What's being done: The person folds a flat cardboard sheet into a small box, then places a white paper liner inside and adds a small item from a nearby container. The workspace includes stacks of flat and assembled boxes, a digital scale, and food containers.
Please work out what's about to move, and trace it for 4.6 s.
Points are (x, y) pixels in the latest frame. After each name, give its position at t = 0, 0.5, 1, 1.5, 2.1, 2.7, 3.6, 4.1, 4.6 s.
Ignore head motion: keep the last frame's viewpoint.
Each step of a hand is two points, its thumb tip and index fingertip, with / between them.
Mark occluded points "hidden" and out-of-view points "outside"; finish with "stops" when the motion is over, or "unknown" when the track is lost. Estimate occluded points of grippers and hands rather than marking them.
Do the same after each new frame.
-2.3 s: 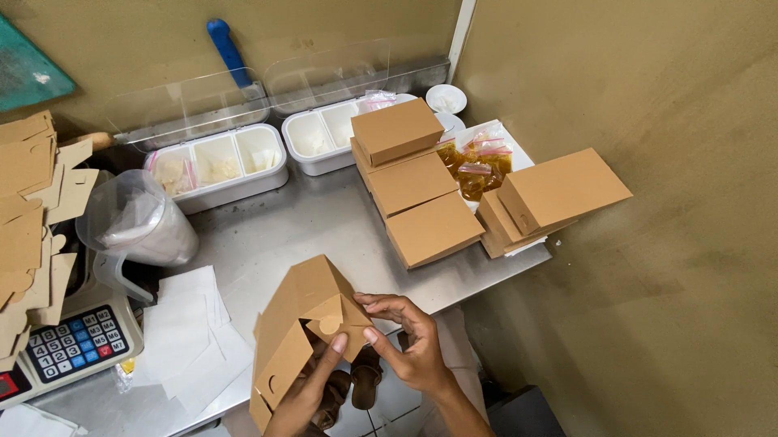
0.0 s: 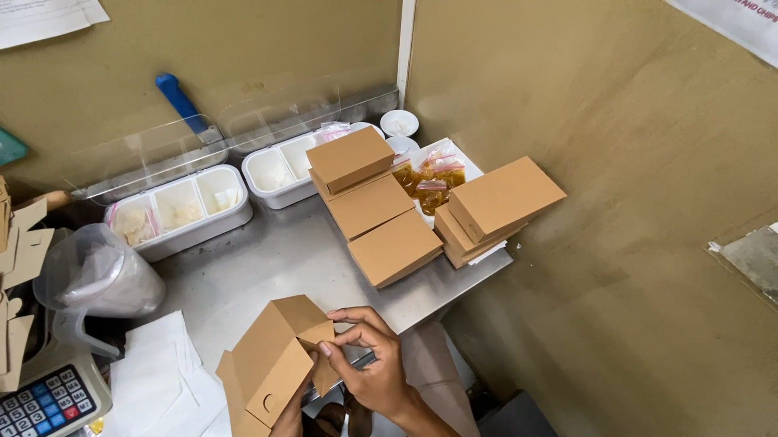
brown cardboard box: (275, 362) (278, 371) (287, 369) (282, 372) (295, 359) (294, 348) (293, 344) (299, 334) (249, 359)
right hand: (326, 344)/(333, 348) (331, 360)/(339, 363) (338, 354)/(341, 347) (336, 372)/(325, 308) (343, 361)/(339, 301) (339, 354)/(333, 295) (338, 362)/(335, 292) (359, 337)/(344, 289) (329, 349)/(337, 301)

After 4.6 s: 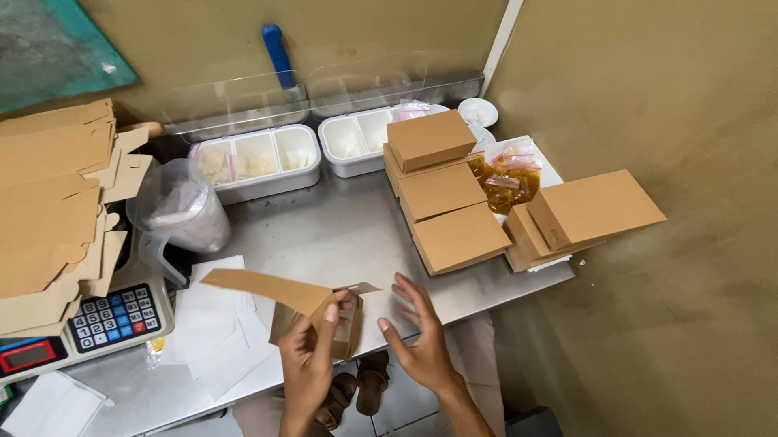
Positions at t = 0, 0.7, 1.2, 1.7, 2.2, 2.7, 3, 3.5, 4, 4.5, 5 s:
brown cardboard box: (310, 313) (315, 301) (297, 305) (297, 310) (295, 306) (293, 315) (294, 312) (320, 292) (321, 291) (326, 300) (336, 308)
left hand: (333, 312)/(344, 293) (341, 321)/(339, 309) (348, 328)/(345, 326) (350, 327)/(348, 325) (347, 327)/(343, 322) (350, 327)/(350, 322) (356, 326)/(344, 317) (358, 319)/(341, 314) (358, 319)/(346, 319) (316, 313)/(297, 305) (274, 309)/(264, 289)
right hand: (381, 321)/(395, 276) (379, 306)/(372, 303) (358, 322)/(354, 314) (361, 316)/(355, 307) (355, 324)/(348, 306) (355, 324)/(350, 309) (358, 325)/(350, 308) (356, 318)/(365, 281) (355, 319)/(363, 285) (365, 320)/(375, 278) (384, 295)/(381, 256)

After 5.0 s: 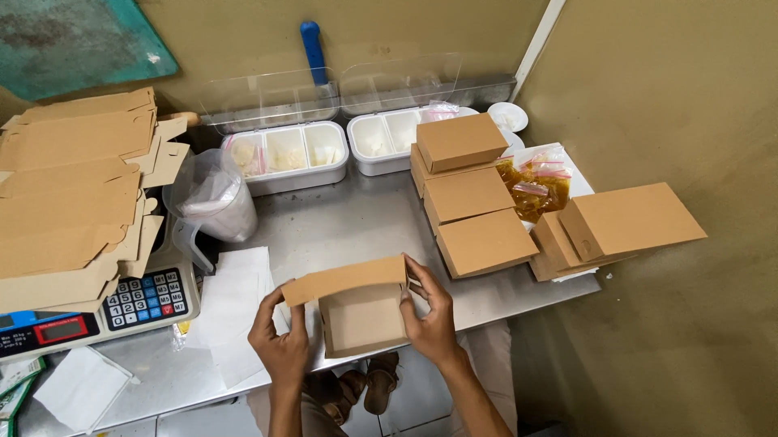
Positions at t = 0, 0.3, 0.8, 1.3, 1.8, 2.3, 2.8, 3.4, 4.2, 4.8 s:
brown cardboard box: (357, 303) (357, 303) (367, 299) (371, 286) (371, 281) (373, 279) (383, 268) (377, 272) (387, 260) (387, 266)
left hand: (296, 300)/(288, 280) (301, 302)/(294, 290) (333, 310)/(322, 292) (349, 317)/(337, 287) (350, 312)/(331, 285) (351, 316)/(332, 288) (321, 298)/(329, 288) (315, 302)/(314, 291) (332, 306)/(336, 301) (346, 308)/(346, 300)
right hand: (406, 294)/(405, 254) (386, 330)/(379, 321) (349, 299)/(338, 311) (359, 284)/(350, 299) (368, 272)/(355, 286) (335, 284)/(354, 300) (351, 287)/(367, 287) (347, 301)/(348, 293) (364, 297)/(365, 305) (364, 306)/(363, 308)

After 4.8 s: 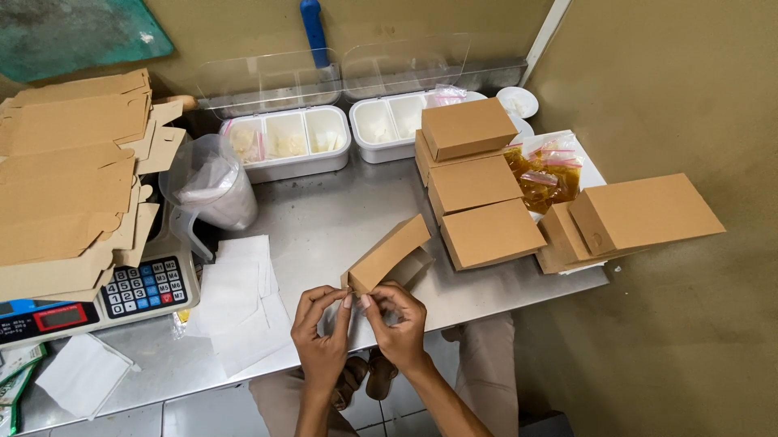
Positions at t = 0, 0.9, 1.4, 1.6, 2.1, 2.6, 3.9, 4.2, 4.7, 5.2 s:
brown cardboard box: (389, 257) (392, 265) (354, 290) (342, 284) (343, 272) (324, 248) (314, 224) stops
white paper liner: (230, 300) (230, 300) (230, 300) (230, 300) (230, 300) (230, 300) (222, 301) (214, 285) (281, 297) (351, 239)
left hand: (348, 300)/(347, 291) (352, 306)/(350, 295) (305, 296)/(300, 285) (290, 275)/(279, 264) (306, 239)/(306, 219) (274, 209)/(269, 198) (207, 322)/(207, 318) (172, 297)/(175, 296) (244, 277)/(246, 267) (290, 244)/(259, 233)
right hand: (365, 298)/(365, 300) (363, 306)/(364, 309) (355, 323)/(348, 307) (340, 333)/(338, 333) (348, 332)/(337, 336) (339, 306)/(339, 309) (284, 315)/(266, 314) (255, 296)/(240, 272) (277, 291)/(275, 272) (365, 235)/(363, 218)

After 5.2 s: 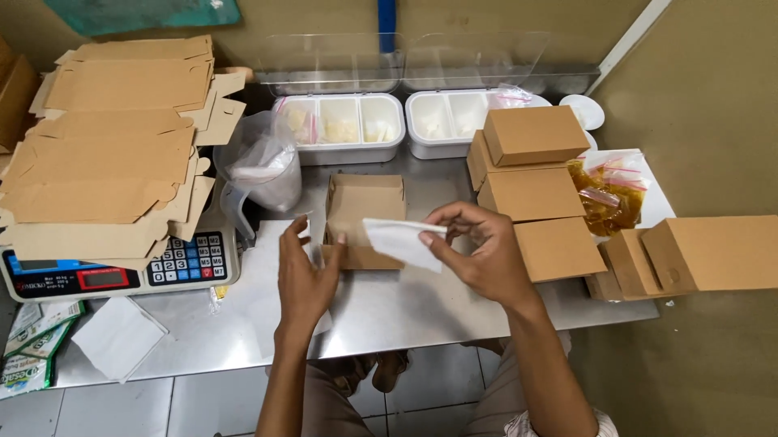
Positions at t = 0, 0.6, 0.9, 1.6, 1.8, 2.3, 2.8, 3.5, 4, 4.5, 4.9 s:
brown cardboard box: (365, 218) (391, 250) (373, 258) (373, 261) (371, 261) (369, 265) (370, 264) (372, 255) (376, 251) stops
white paper liner: (405, 242) (433, 245) (419, 264) (405, 276) (402, 277) (403, 272) (401, 271) stops
white paper liner: hidden (298, 301) (298, 301) (298, 301) (298, 301) (298, 301) (298, 301) (298, 301) (298, 301) (280, 294) (288, 271)
left hand: (341, 238)/(308, 222) (395, 327)/(399, 316) (415, 329)/(412, 327) (412, 330)/(414, 324) (412, 329)/(414, 325) (418, 326)/(424, 324) (422, 322)/(428, 321) (406, 326)/(404, 328) (292, 303)/(281, 289) (276, 299)/(277, 293) (305, 294)/(290, 270)
right hand: (425, 241)/(424, 222) (443, 256)/(440, 232) (429, 264)/(426, 251) (419, 256)/(418, 250) (415, 254)/(413, 250) (421, 261)/(419, 251) (420, 278)/(425, 274) (409, 249)/(414, 219) (416, 254)/(413, 238) (419, 264)/(416, 242) (422, 262)/(421, 238)

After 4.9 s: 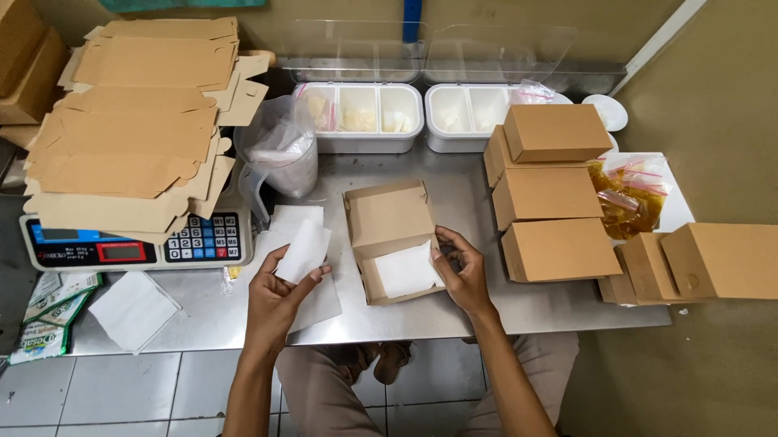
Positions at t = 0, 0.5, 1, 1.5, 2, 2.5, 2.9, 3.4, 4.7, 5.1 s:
brown cardboard box: (394, 242) (398, 221) (398, 221) (401, 230) (397, 229) (396, 235) (394, 235) (398, 239) (408, 245) (389, 214)
white paper liner: (304, 251) (370, 264) (397, 295) (444, 232) (408, 270) (404, 275) (401, 275) (403, 282) (412, 276) (412, 276)
left hand: (318, 276)/(304, 253) (363, 274)/(367, 292) (398, 296)/(392, 315) (382, 270)/(373, 243) (411, 314)/(383, 255) (416, 314)/(385, 262) (415, 315)/(384, 259) (409, 316)/(382, 256) (384, 307)/(374, 251) (361, 269)/(354, 209)
right hand: (434, 253)/(435, 229) (446, 261)/(441, 246) (411, 286)/(408, 279) (461, 228)/(450, 224) (425, 246)/(416, 253) (426, 257)/(431, 268) (414, 284)/(401, 274) (428, 275)/(406, 260) (444, 240)/(444, 221) (434, 206)/(429, 198)

